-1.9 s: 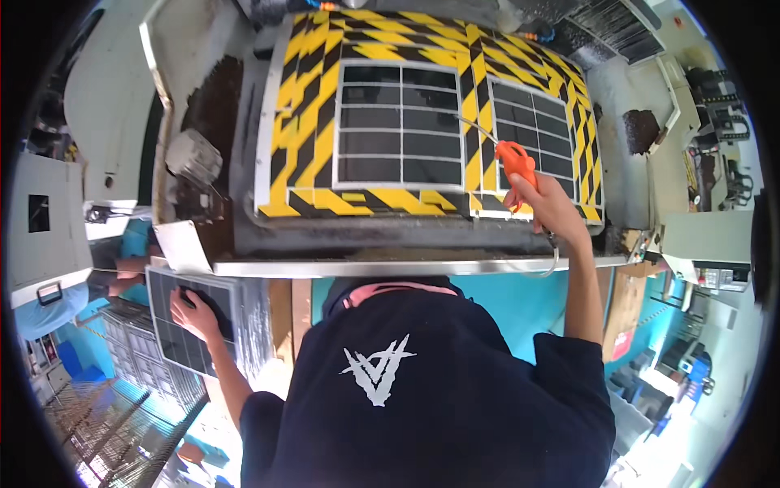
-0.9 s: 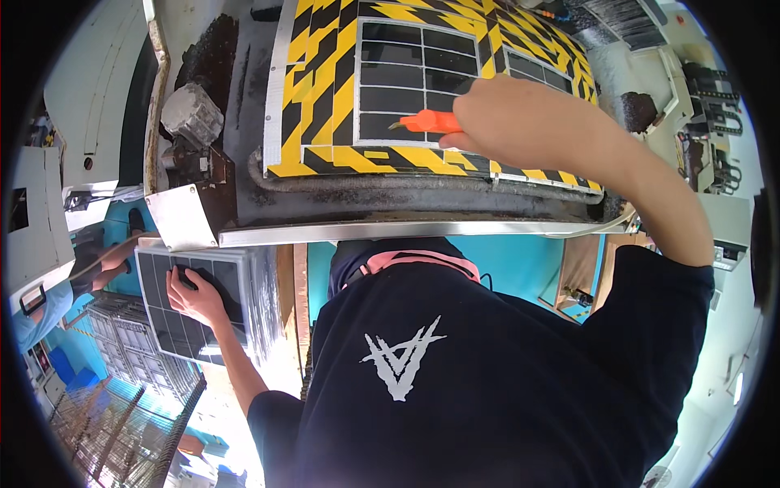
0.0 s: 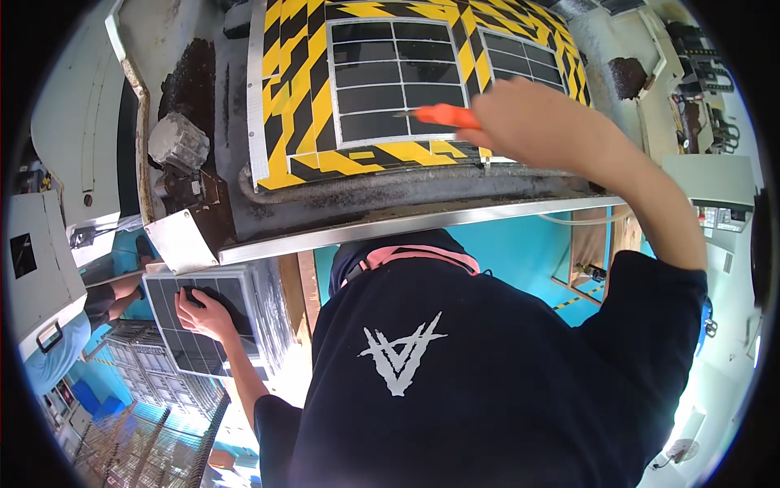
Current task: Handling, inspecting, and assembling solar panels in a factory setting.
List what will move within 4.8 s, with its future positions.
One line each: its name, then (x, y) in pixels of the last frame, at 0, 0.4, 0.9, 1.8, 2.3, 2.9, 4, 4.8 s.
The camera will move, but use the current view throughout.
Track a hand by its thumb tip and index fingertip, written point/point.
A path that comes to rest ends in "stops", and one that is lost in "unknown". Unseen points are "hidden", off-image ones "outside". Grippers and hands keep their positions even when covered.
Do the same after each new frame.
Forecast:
orange air blow gun: (446, 116) (436, 98) (513, 99) (399, 42) (495, 48) (399, 21) (407, 14) (442, 7)
right hand: (469, 139)/(496, 126) (453, 120)/(480, 106) (524, 117)/(543, 114) (420, 58)/(450, 53) (507, 60)/(528, 70) (417, 35)/(454, 44) (414, 31)/(464, 42) (447, 22)/(484, 31)

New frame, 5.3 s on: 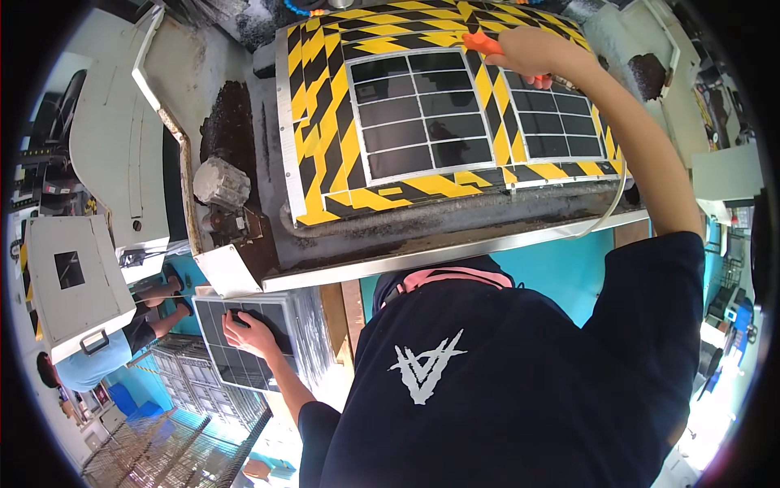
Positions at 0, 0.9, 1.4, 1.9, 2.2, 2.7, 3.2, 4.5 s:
orange air blow gun: (483, 44) (554, 150) (507, 201) (517, 163) (507, 148) (569, 225) (568, 226) (567, 188)
left hand: (238, 314)/(228, 313) (238, 315)/(228, 314) (252, 267)/(239, 261) (414, 120)/(411, 99) (411, 123)/(402, 102) stops
right hand: (491, 57)/(525, 67) (558, 164)/(584, 180) (511, 209)/(530, 220) (509, 182)/(522, 195) (513, 154)/(526, 173) (565, 239)/(574, 257) (561, 238)/(576, 259) (562, 198)/(575, 221)

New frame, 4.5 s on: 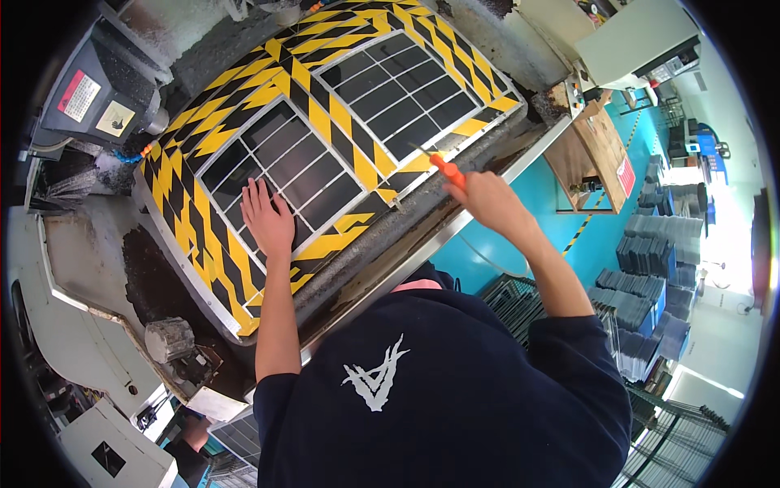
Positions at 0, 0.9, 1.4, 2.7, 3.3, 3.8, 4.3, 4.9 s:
orange air blow gun: (448, 171) (510, 139) (484, 151) (409, 145) (423, 101) (421, 102) (385, 105) (369, 94)
right hand: (447, 186)/(474, 196) (500, 151)/(517, 180) (476, 158)/(495, 182) (407, 163)/(434, 170) (414, 117)/(438, 129) (418, 113)/(443, 129) (385, 123)/(409, 129) (369, 109)/(393, 120)

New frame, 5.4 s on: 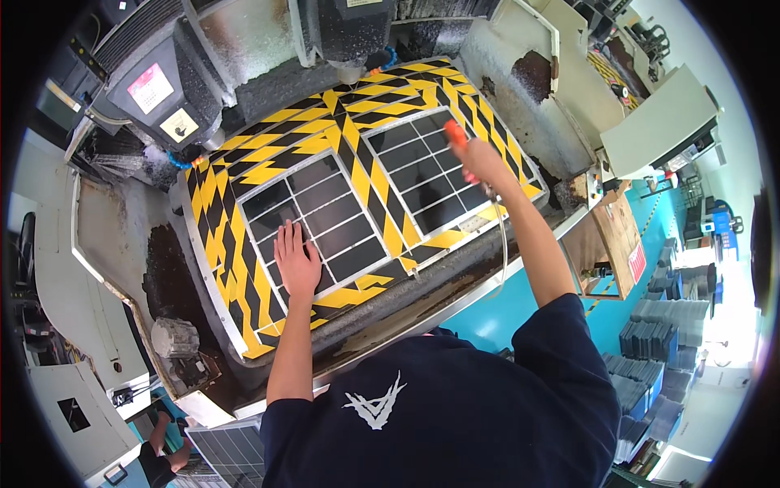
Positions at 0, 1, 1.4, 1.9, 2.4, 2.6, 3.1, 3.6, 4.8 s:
orange air blow gun: (456, 135) (463, 208) (484, 250) (508, 226) (526, 239) (488, 266) (453, 287) (437, 307) (340, 221)
left hand: (308, 242)/(297, 224) (306, 242)/(296, 224) (306, 242)/(296, 224) (306, 241)/(296, 223) (306, 240)/(297, 223) (306, 241)/(296, 223) (307, 240)/(297, 224) (304, 243)/(296, 224) (322, 256)/(302, 241)
right hand: (450, 146)/(466, 168) (465, 214)/(482, 229) (482, 256)/(497, 264) (491, 239)/(500, 257) (513, 258)/(520, 278) (483, 278)/(486, 293) (446, 309)/(462, 323) (438, 317)/(455, 331) (342, 233)/(368, 246)

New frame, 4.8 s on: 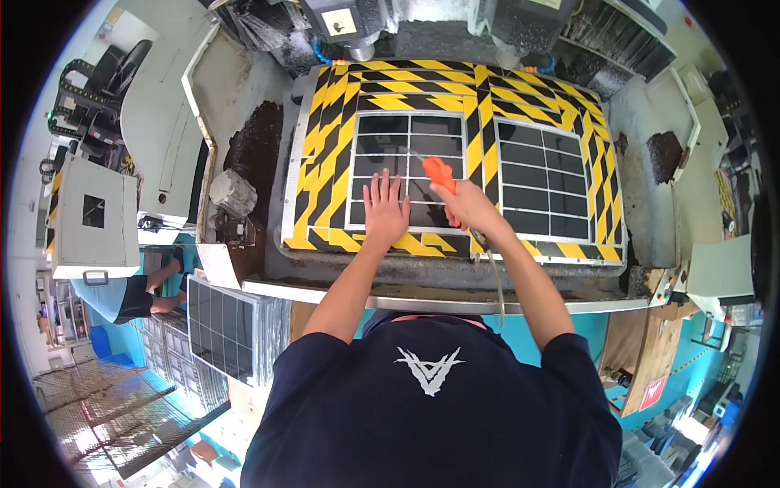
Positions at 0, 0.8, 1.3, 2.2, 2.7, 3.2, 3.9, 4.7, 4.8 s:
orange air blow gun: (440, 174) (457, 247) (511, 212) (578, 294) (578, 300) (572, 305) (564, 251) (476, 257) (479, 247)
left hand: (406, 199)/(396, 177) (351, 176)/(337, 162) (420, 173)/(390, 159) (513, 195)/(513, 178) (527, 211)/(528, 190) (526, 209)/(528, 190) (475, 152)/(471, 150) (384, 175)/(373, 168) (390, 174)/(381, 168)
right hand: (436, 184)/(451, 210) (456, 264)/(475, 270) (514, 222)/(519, 236) (573, 299)/(567, 317) (571, 307)/(562, 329) (570, 312)/(562, 329) (566, 258)/(561, 279) (482, 265)/(490, 273) (486, 255)/(493, 263)

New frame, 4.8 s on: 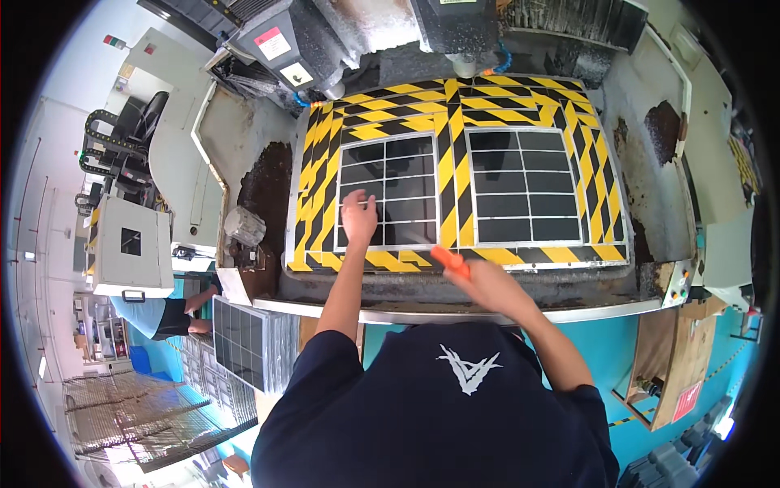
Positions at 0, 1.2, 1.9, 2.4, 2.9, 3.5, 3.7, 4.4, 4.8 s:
orange air blow gun: (450, 260) (477, 258) (477, 243) (523, 215) (600, 227) (639, 305) stops
left hand: (375, 199)/(367, 194) (341, 228)/(347, 223) (345, 231)/(345, 218) (375, 214)/(369, 198) (378, 200)/(369, 192) (444, 206)/(441, 214) (459, 214)/(456, 218) (455, 233)/(454, 237) (456, 236)/(457, 240)
right hand: (447, 266)/(464, 275) (475, 272)/(498, 279) (475, 260)/(492, 270) (517, 228)/(526, 247) (589, 236)/(596, 253) (673, 318)/(672, 316) (687, 298)/(688, 291) (580, 261)/(584, 245) (584, 259)/(587, 247)

